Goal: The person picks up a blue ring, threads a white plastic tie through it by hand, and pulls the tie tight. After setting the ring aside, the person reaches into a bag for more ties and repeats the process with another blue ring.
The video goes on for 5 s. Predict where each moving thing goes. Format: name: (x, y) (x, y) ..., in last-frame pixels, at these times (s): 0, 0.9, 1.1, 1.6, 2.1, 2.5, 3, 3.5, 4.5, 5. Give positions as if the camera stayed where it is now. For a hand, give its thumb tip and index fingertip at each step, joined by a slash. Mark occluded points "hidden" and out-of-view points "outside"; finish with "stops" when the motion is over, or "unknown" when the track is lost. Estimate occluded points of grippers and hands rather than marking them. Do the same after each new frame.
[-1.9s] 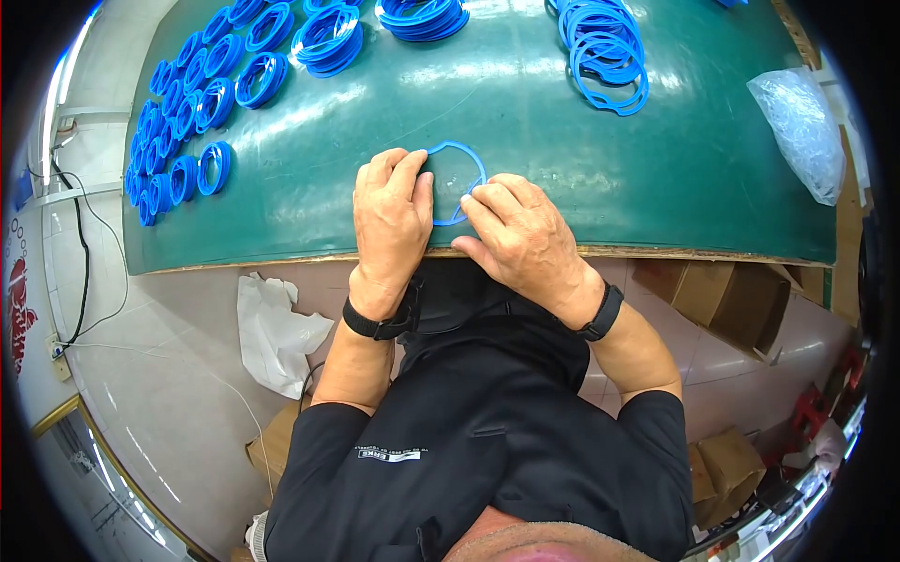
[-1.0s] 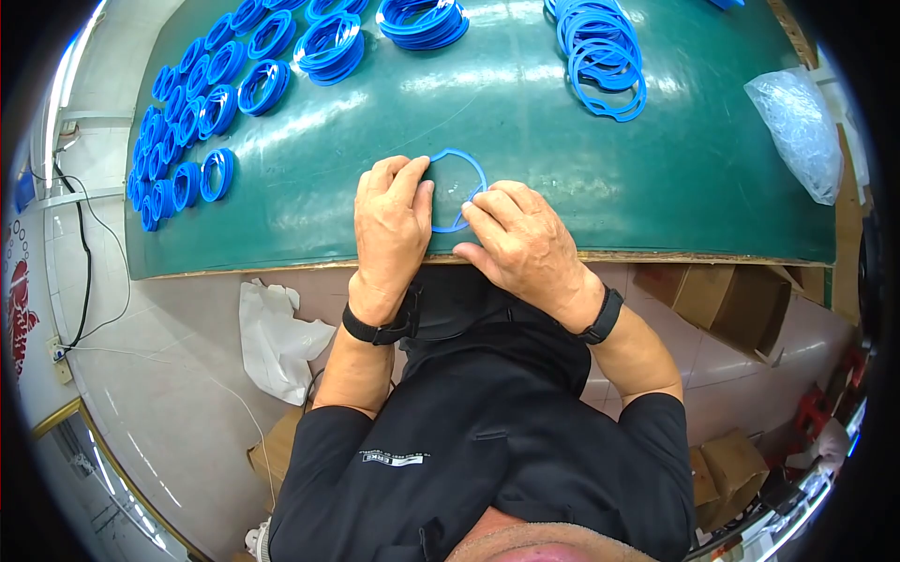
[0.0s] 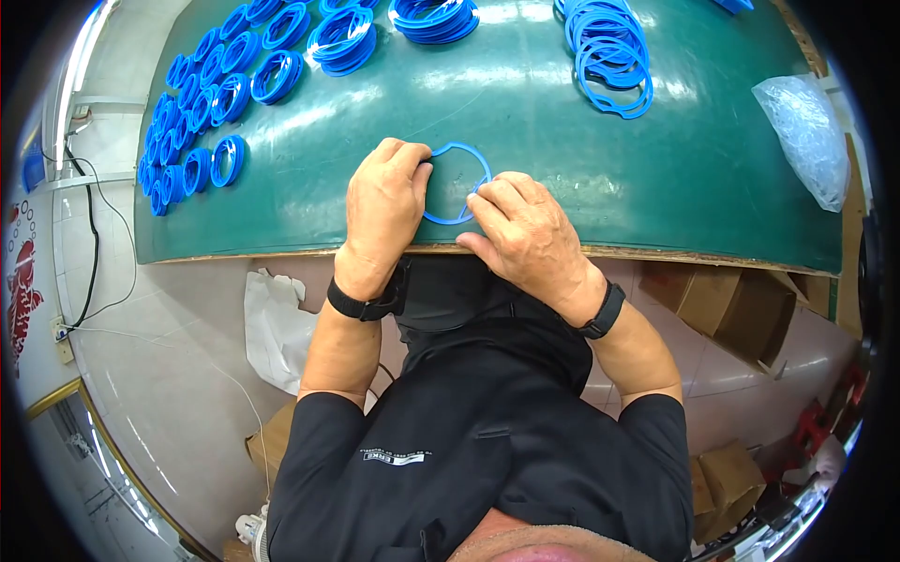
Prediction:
thin white plastic strip: hidden hidden hidden hidden (460, 184) (445, 195) (438, 207) (466, 211) (501, 217) (513, 235)
left hand: (426, 167)/(427, 153) (428, 156)/(422, 154) (426, 160)/(420, 157) (434, 173)/(431, 166) (433, 211)/(429, 208) (440, 214)/(433, 207) (436, 230)/(432, 186) (444, 238)/(434, 179) (445, 232)/(432, 215) (444, 230)/(431, 217)
right hand: (473, 242)/(474, 204) (470, 240)/(481, 218) (470, 240)/(481, 218) (469, 240)/(482, 220) (469, 238)/(475, 209) (457, 219)/(451, 192) (464, 209)/(460, 207) (488, 216)/(489, 214) (546, 242)/(546, 243) (585, 267)/(583, 267)

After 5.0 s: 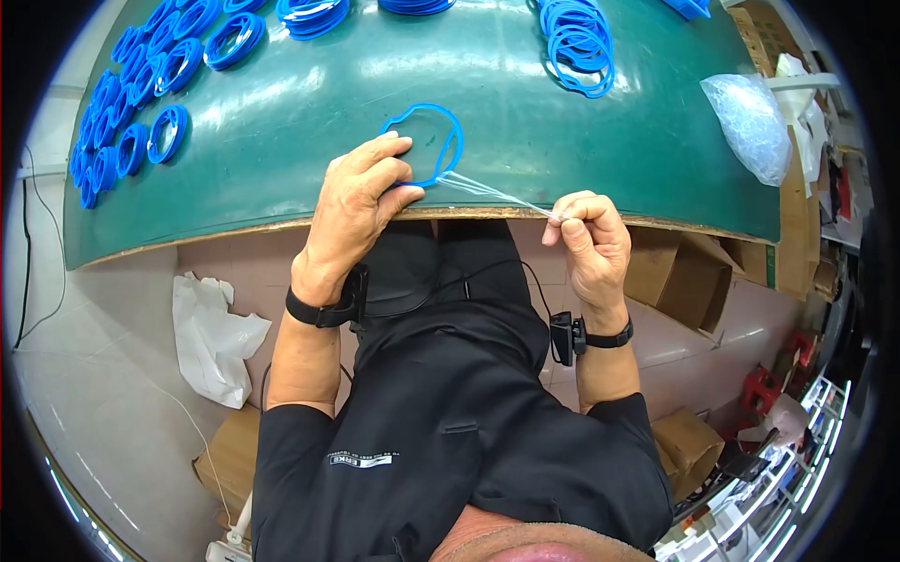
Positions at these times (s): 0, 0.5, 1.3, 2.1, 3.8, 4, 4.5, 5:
blue plastic ring: (422, 145) (416, 147) (407, 147) (409, 135) (169, 129) stops
thin white plastic strip: (495, 194) (709, 127) hidden hidden hidden hidden hidden hidden
left hand: (415, 194)/(403, 179) (407, 195)/(398, 182) (404, 194)/(393, 183) (407, 180)/(402, 169) (177, 144)/(170, 144) (178, 145)/(170, 143) (324, 142)/(314, 112) (414, 184)/(406, 159)
right hand: (570, 222)/(566, 223) (740, 148)/(734, 151) (759, 151)/(758, 153) (725, 149)/(729, 142) (591, 156)/(590, 142) (590, 155)/(590, 141) (590, 152)/(593, 136) (574, 85)/(586, 72)

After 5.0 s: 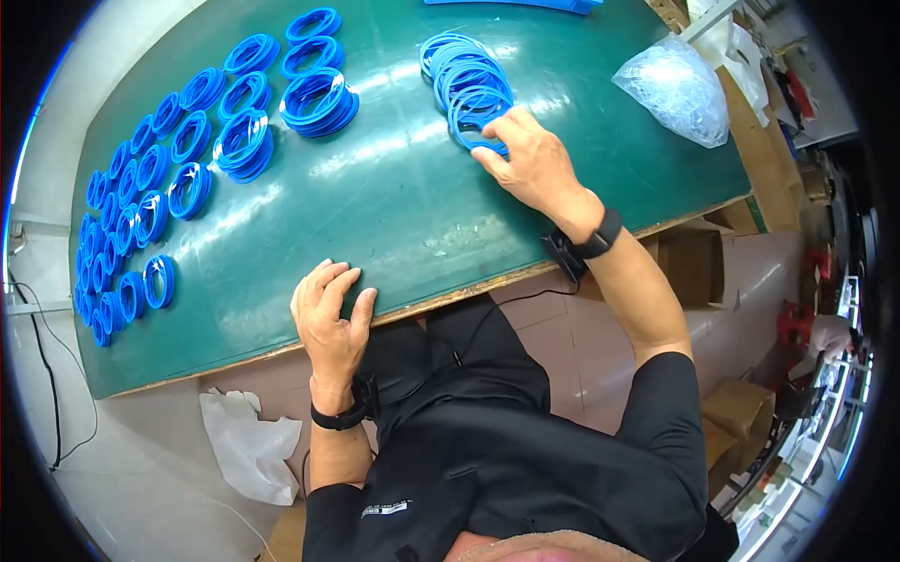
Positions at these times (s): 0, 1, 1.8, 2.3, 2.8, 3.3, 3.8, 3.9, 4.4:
blue plastic ring: (481, 119) (486, 115) (422, 236) (383, 274) (386, 271) (390, 270) (386, 286) (387, 286) (383, 271)
left hand: (370, 295)/(355, 277) (367, 292)/(352, 276) (361, 289)/(346, 268) (357, 293)/(359, 274) (360, 296)/(360, 281) (364, 294)/(363, 280) (361, 303)/(361, 290) stops
right hand: (480, 152)/(488, 134) (467, 142)/(481, 138) (428, 280)/(434, 272) (424, 294)/(417, 291) (476, 259)/(478, 245) (484, 209)/(481, 189) (460, 246)/(461, 219) (456, 266)/(459, 239) (461, 273)/(456, 245)

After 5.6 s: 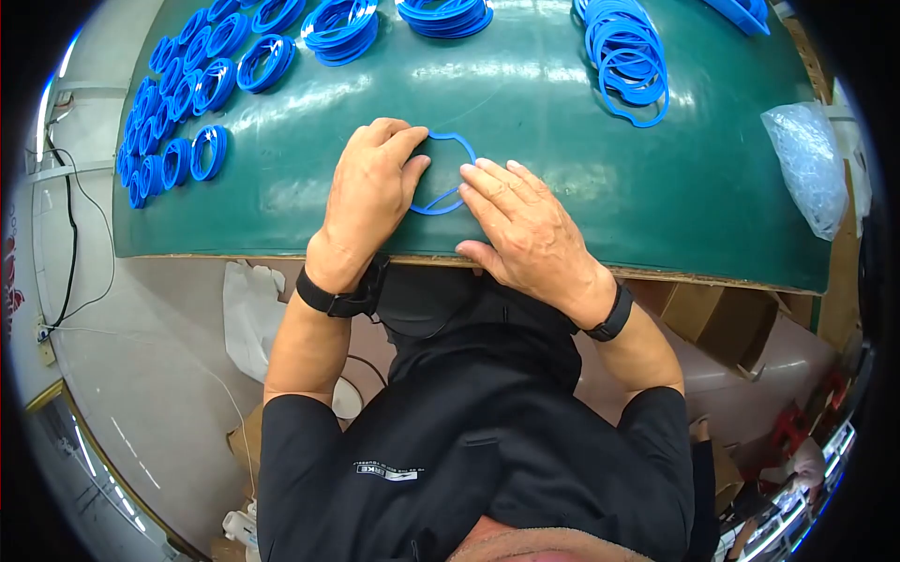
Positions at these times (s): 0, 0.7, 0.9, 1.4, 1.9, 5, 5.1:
left hand: (420, 160)/(424, 132) (425, 159)/(428, 134) (425, 160)/(429, 134) (422, 159)/(430, 133) (421, 160)/(429, 135) (407, 154)/(413, 136) (402, 144)/(409, 127)

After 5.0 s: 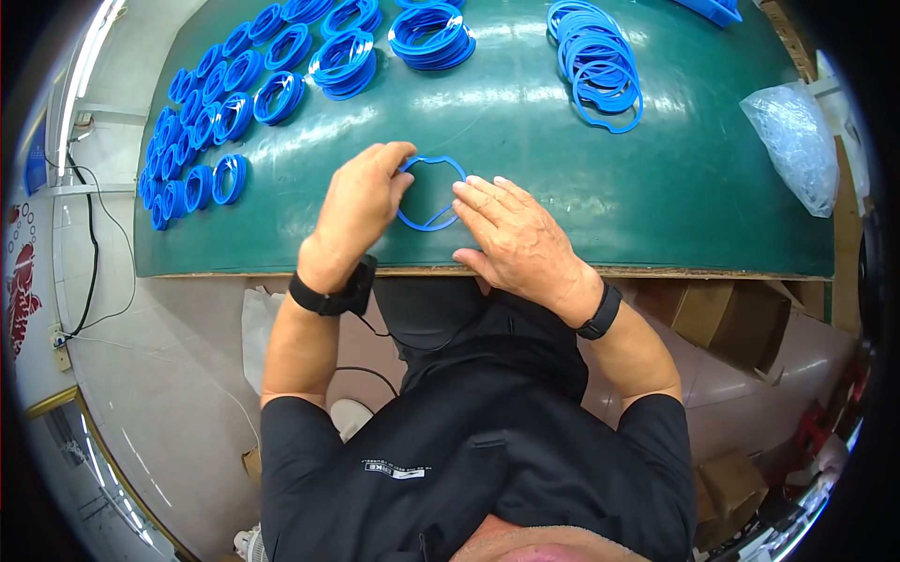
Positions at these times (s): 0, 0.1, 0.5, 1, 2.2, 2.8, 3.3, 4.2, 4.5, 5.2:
thin white plastic strip: hidden hidden hidden hidden (429, 190) (418, 199) (417, 205) (442, 228) (447, 234) (475, 242)
left hand: (404, 175)/(409, 159) (399, 166)/(405, 151) (419, 164)/(419, 157) (410, 164)/(413, 162) (399, 200)/(398, 195) (404, 205)/(400, 201) (418, 238)/(415, 187) unknown

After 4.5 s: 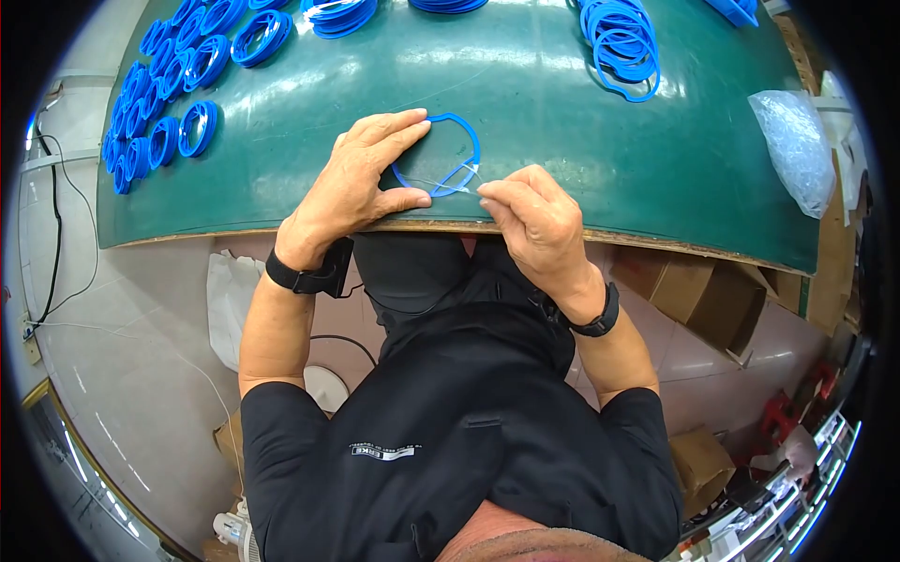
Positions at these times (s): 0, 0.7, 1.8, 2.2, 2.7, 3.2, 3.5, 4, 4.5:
blue plastic ring: (436, 155) (448, 148) (456, 143) (452, 145) (451, 145) (452, 145) (453, 146) (453, 146) (421, 193)
thin white plastic strip: (453, 184) (485, 195) (577, 271) (785, 157) hidden hidden hidden hidden hidden
left hand: (425, 202)/(427, 125) (424, 191)/(428, 125) (424, 179)/(430, 126) (416, 179)/(424, 127) (422, 179)/(420, 127) (423, 178)/(421, 126) unknown
right hand: (488, 202)/(484, 188) (515, 224)/(516, 212) (607, 256)/(616, 246) (811, 170)/(810, 171) (803, 166)/(805, 169) (812, 192)/(812, 187) (815, 192)/(815, 185) (731, 188)/(733, 173) (629, 180)/(625, 164)

